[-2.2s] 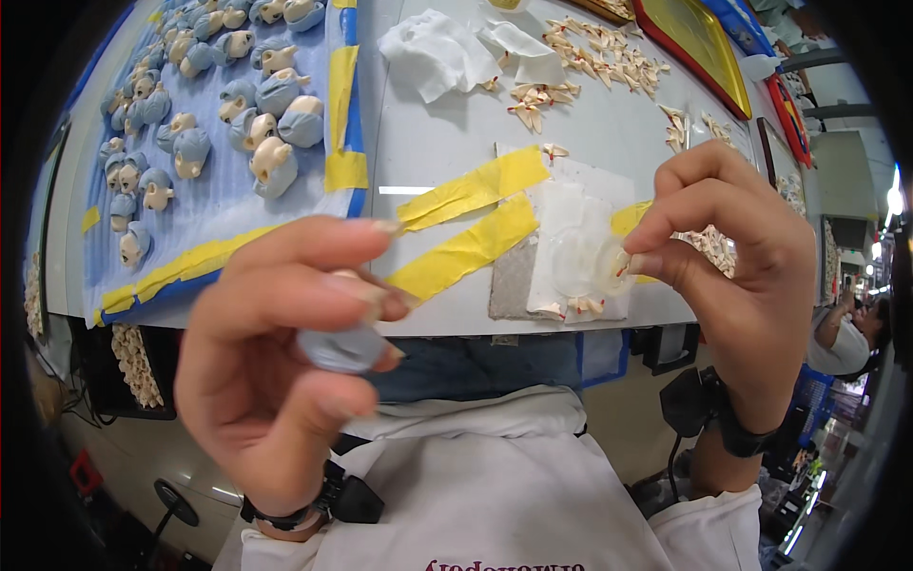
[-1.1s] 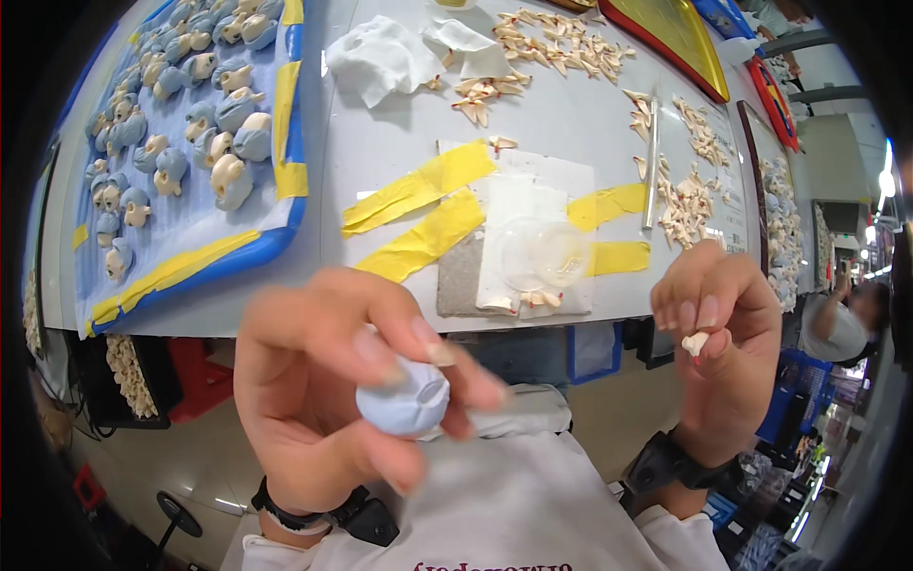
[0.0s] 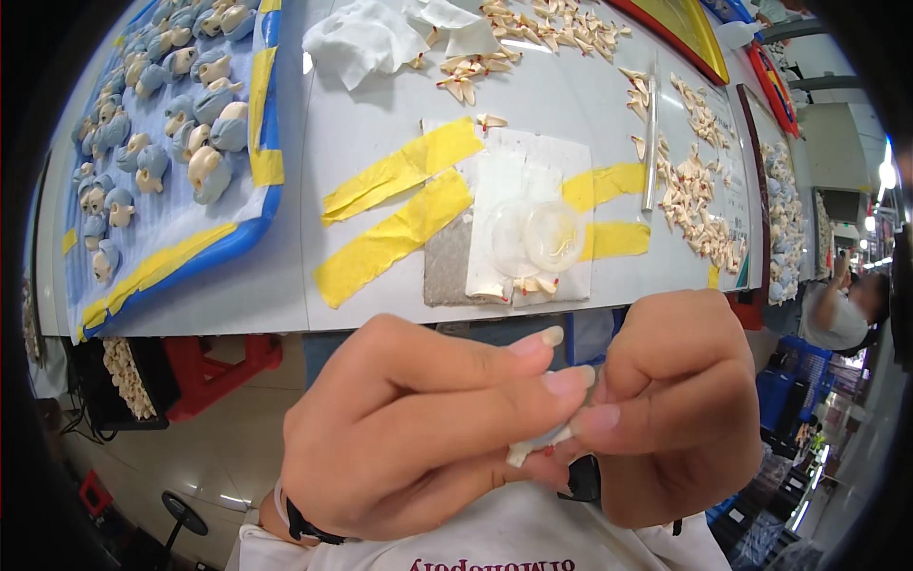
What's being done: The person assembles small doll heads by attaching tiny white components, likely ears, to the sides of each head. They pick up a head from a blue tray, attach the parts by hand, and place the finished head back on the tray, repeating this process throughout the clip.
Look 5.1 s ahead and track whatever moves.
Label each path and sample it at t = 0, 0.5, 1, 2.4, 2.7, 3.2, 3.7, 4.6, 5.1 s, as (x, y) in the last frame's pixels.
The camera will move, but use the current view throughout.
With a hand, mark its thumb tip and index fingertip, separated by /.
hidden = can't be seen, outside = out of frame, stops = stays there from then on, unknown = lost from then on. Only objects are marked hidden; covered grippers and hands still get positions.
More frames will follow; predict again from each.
blue-haired doll head: (542, 433) (391, 328) (408, 356) (403, 362) (431, 373) (463, 399) (488, 382) (497, 409) (788, 251)
small pointed doll ear: (562, 435) (418, 341) (440, 375) (423, 386) (455, 390) (468, 410) (465, 414) (459, 420) hidden
small pointed doll ear: hidden hidden (559, 66) (787, 274) (772, 248) (574, 243) (564, 239) (525, 404) hidden
left hand: (538, 447)/(533, 389) (469, 430)/(370, 267) (456, 413)/(404, 305) (482, 440)/(362, 265) (495, 458)/(423, 313) (491, 446)/(468, 366) (520, 477)/(486, 342) (536, 491)/(479, 362) (270, 345)/(198, 254)
right hand: (584, 399)/(595, 425) (661, 112)/(662, 92) (581, 60)/(578, 47) (815, 271)/(810, 255) (779, 258)/(791, 244) (622, 250)/(628, 237) (614, 251)/(625, 237) (547, 405)/(563, 395) (788, 253)/(788, 228)

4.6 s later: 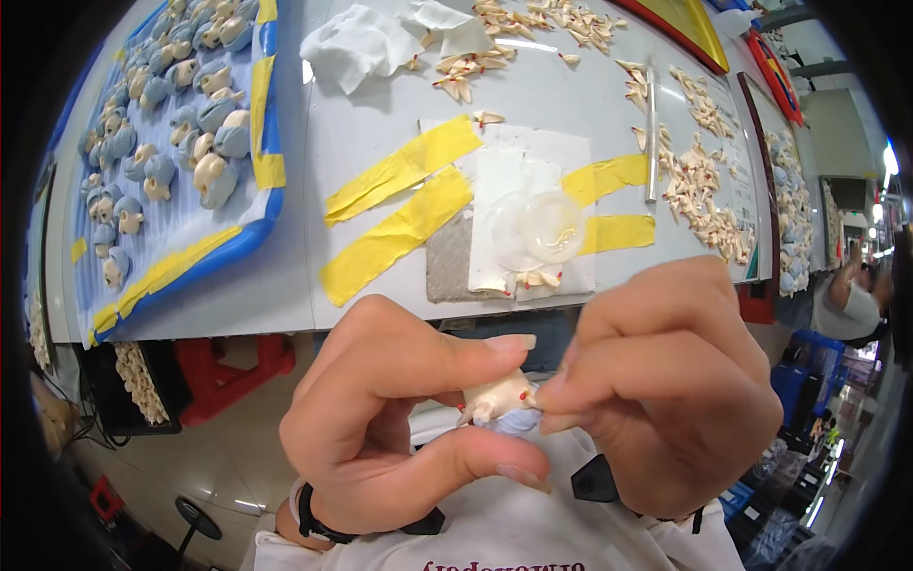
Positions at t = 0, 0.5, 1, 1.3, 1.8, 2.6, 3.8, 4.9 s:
blue-haired doll head: (504, 403) (797, 239) (790, 239) hidden hidden hidden hidden hidden
blue-haired doll head: (116, 267) (116, 267) (116, 267) (117, 254) (121, 233) (133, 297) (481, 329) (456, 343)
small pointed doll ear: hidden hidden hidden hidden (735, 179) (764, 234) (595, 241) (470, 360)
left hand: (545, 486)/(485, 354) (274, 339)/(204, 252) (72, 231)/(73, 196) (140, 207)/(130, 153) (125, 237)/(119, 183) (185, 339)/(129, 290) (512, 406)/(458, 274) (489, 386)/(437, 286)
right hand: (555, 398)/(571, 386) (797, 241)/(796, 215) (787, 243)/(789, 225) (771, 207)/(772, 183) (744, 186)/(749, 178) (772, 242)/(785, 222) (600, 252)/(633, 214) (669, 103)/(671, 58)

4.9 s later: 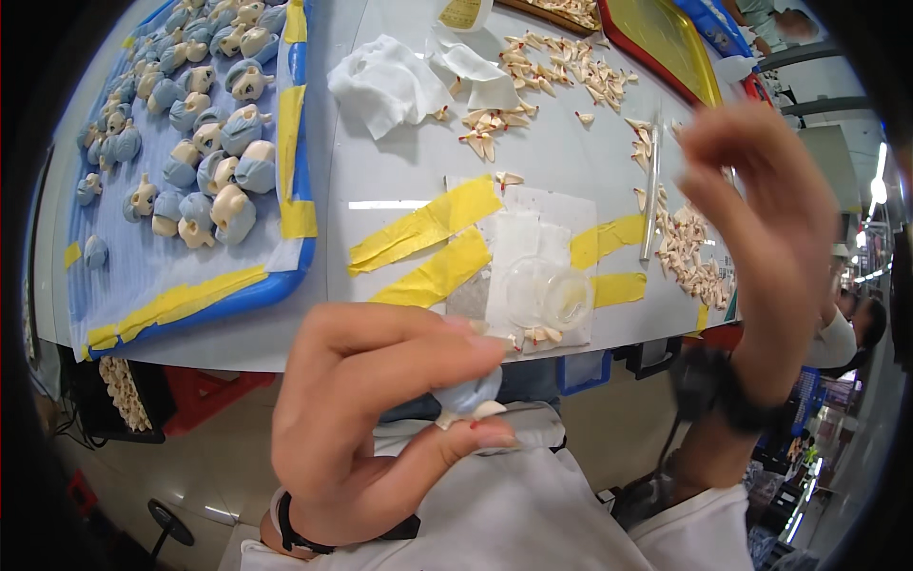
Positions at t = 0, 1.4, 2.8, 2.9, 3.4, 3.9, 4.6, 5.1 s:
blue-haired doll head: (468, 391) (469, 408) (498, 424) (501, 420) (788, 276) (776, 293) hidden hidden
blue-haired doll head: hidden hidden hidden hidden hidden hidden (123, 272) (268, 383)
small pointed doll ear: (486, 411) (442, 425) (470, 440) (476, 433) hidden hidden hidden hidden
small pointed doll ear: hidden (611, 279) (532, 420) (543, 422) hidden hidden hidden hidden
small pointed doll ear: hidden hidden hidden hidden hidden hidden (753, 244) (690, 275)
left hand: (499, 431)/(463, 349) (515, 463)/(469, 382) (528, 506)/(477, 378) (539, 481)/(491, 380) (334, 386)/(280, 315) (158, 195)/(155, 132) (149, 253)/(137, 212) (349, 490)/(294, 376)
right hand: (677, 183)/(686, 138) (634, 298)/(649, 281) (550, 406)/(570, 420) (549, 426)/(583, 410) (780, 290)/(777, 266) (771, 295)/(776, 278) (764, 263)/(770, 256) (701, 279)/(719, 259)

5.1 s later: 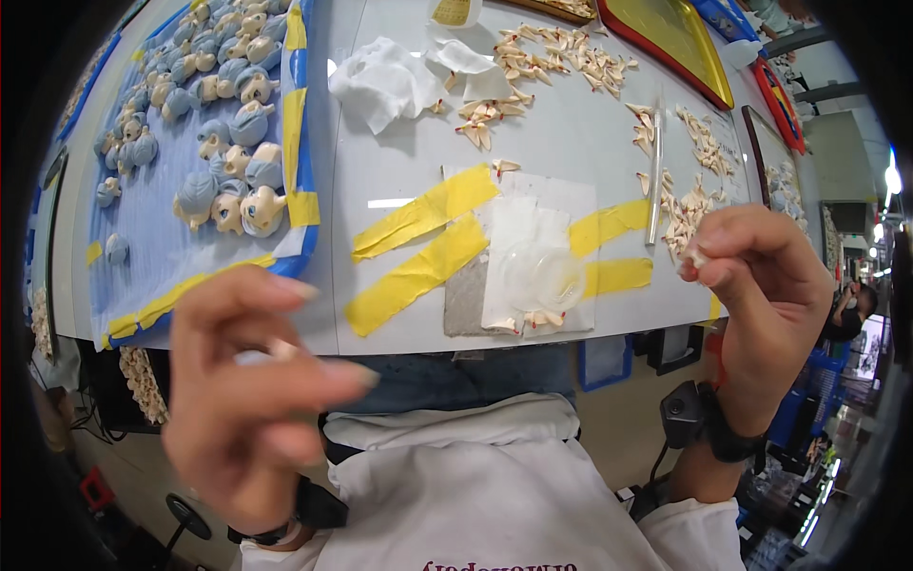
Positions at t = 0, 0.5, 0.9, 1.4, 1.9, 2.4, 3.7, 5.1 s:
blue-haired doll head: (268, 357) (403, 376) (466, 409) (518, 405) (518, 437) (503, 423) (481, 394) (500, 411)
small pointed doll ear: (692, 258) (572, 279) (574, 285) (564, 458) (542, 442) (527, 420) (481, 413) (460, 409)
small pointed doll ear: hidden hidden hidden hidden hidden hidden (731, 317) (589, 402)
left hand: (334, 458)/(295, 353) (454, 441)/(383, 310) (502, 461)/(451, 380) (516, 444)/(514, 365) (525, 449)/(507, 398) (517, 428)/(491, 372) (511, 466)/(480, 355) (531, 476)/(480, 359)
right hand: (703, 262)/(722, 242) (613, 267)/(611, 255) (585, 284)/(603, 267) (570, 428)/(598, 437) (573, 390)/(575, 423) (580, 372)/(590, 379) (733, 344)/(735, 301) (571, 430)/(621, 386)

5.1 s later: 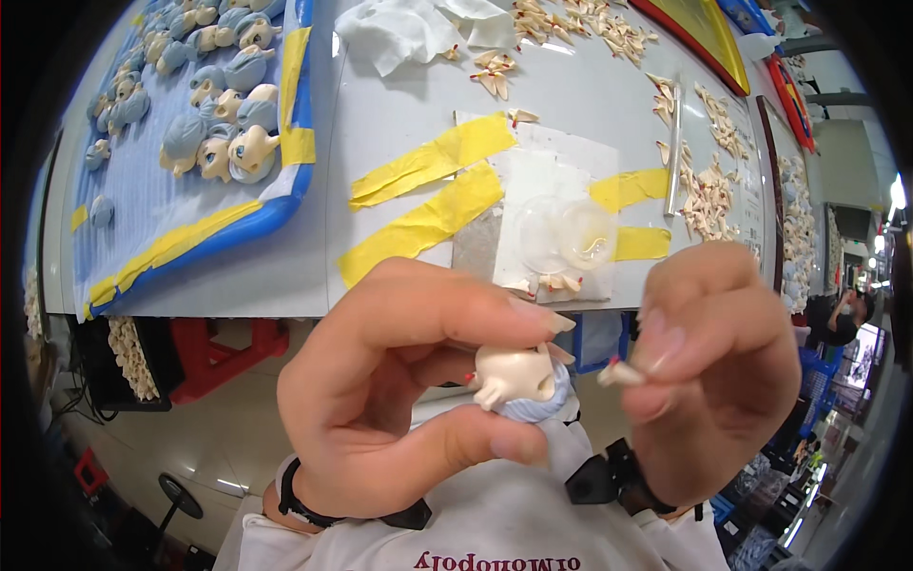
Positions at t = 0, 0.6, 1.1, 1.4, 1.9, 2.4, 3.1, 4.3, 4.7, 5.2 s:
blue-haired doll head: (521, 381) (514, 389) (809, 265) (788, 275) hidden hidden hidden hidden hidden hidden
blue-haired doll head: hidden hidden hidden hidden (145, 153) (449, 296) (446, 348) (561, 431) (496, 384) (495, 371)
small pointed doll ear: (472, 378) (472, 397) hidden hidden hidden hidden hidden hidden hidden hidden
small pointed doll ear: (621, 374) (545, 385) hidden hidden hidden hidden hidden hidden hidden hidden
small pointed doll ear: hidden hidden hidden hidden (752, 255) (796, 272) (600, 238) (592, 417) (526, 379) (529, 368)
left hand: (554, 461)/(498, 318) (536, 445)/(496, 335) (208, 238)/(173, 162) (179, 183)/(185, 135) (155, 163)/(150, 127) (435, 360)/(416, 247) (472, 467)/(445, 280) (574, 417)/(584, 384) (519, 399)/(508, 320) (517, 402)/(505, 332)
right hand: (600, 406)/(657, 357) (548, 413)/(579, 373) (804, 266)/(806, 245) (788, 285)/(790, 262) (761, 267)/(765, 260) (795, 276)/(804, 262) (645, 240)/(644, 216) (604, 380)/(635, 406) (592, 44)/(592, 27) (607, 61)/(606, 53)

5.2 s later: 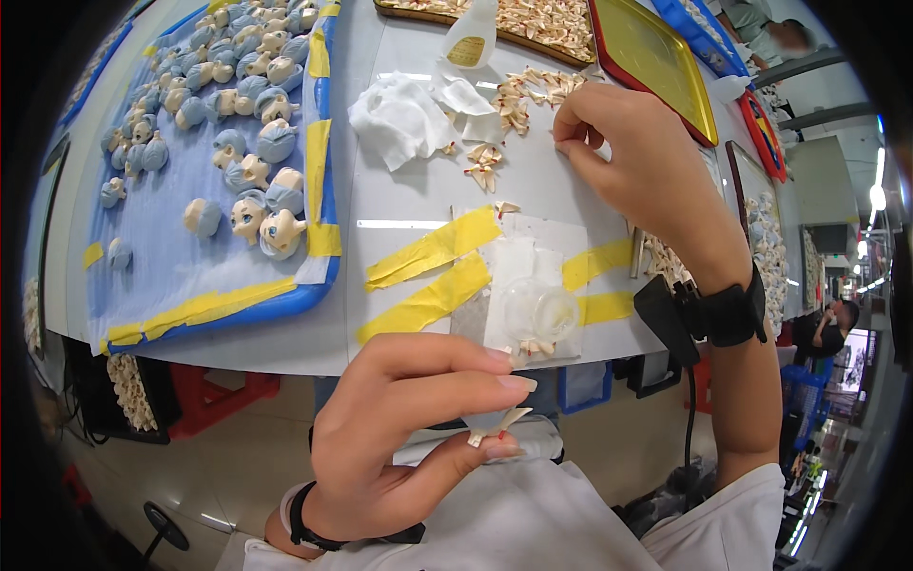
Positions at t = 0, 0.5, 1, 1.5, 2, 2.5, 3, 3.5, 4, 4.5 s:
blue-haired doll head: (488, 420) (434, 418) (464, 419) (460, 431) (467, 426) (497, 417) (533, 443) (552, 454) (550, 465) (539, 468)
small pointed doll ear: (514, 417) (437, 401) (434, 410) (423, 430) (442, 424) (462, 416) (493, 437) (519, 454) hidden hidden
small pointed doll ear: (558, 143) (705, 321) (681, 328) (655, 373) (578, 309) (569, 314) (556, 440) (575, 451) (575, 467) (558, 462)
left hand: (505, 443)/(495, 391) (475, 462)/(444, 369) (485, 469)/(471, 443) (485, 488)/(449, 404) (486, 488)/(448, 387) (527, 474)/(474, 357) (550, 516)/(517, 409) (570, 509)/(544, 415) (566, 499)/(547, 430) (532, 470)/(535, 429)
right hand: (581, 143)/(581, 134) (710, 319)/(719, 294) (665, 348)/(687, 317) (655, 365)/(668, 355) (616, 316)/(614, 306) (604, 318)/(615, 308) (555, 433)/(584, 435) (582, 434)/(606, 438) (578, 449)/(596, 460) (564, 452)/(583, 466)

